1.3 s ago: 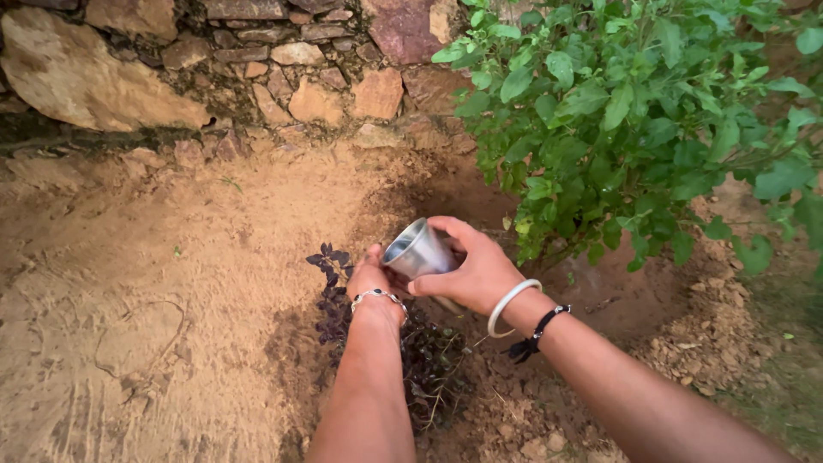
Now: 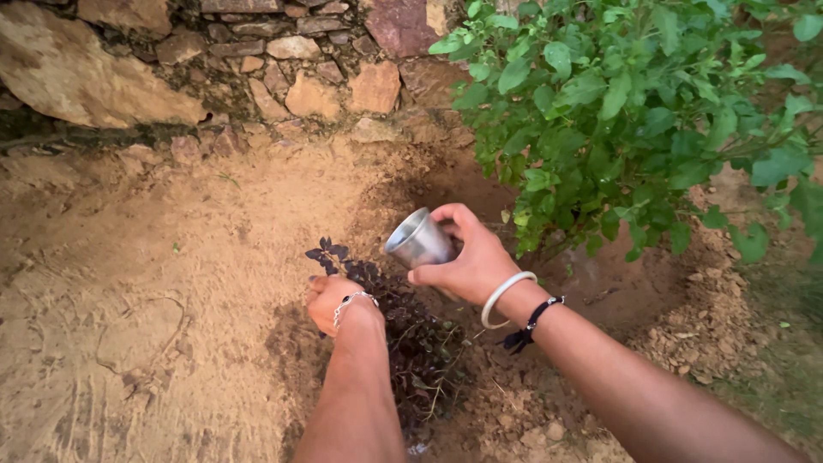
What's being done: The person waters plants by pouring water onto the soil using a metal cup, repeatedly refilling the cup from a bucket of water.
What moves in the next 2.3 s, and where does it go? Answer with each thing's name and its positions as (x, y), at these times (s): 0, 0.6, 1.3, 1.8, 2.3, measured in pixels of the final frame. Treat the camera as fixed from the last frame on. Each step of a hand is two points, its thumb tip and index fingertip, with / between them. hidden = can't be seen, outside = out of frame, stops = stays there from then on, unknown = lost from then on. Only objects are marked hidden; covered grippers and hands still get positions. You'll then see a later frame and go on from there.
small steel cup: (422, 243) (454, 232) (463, 238) (485, 229) (436, 231)
left hand: (319, 285)/(341, 284) (416, 240)/(425, 227) (443, 246)/(454, 245) (414, 229)/(421, 221) (407, 253)/(413, 251)
right hand: (414, 280)/(434, 220) (443, 266)/(469, 212) (456, 269)/(479, 217) (473, 252)/(502, 201) (430, 262)/(451, 214)

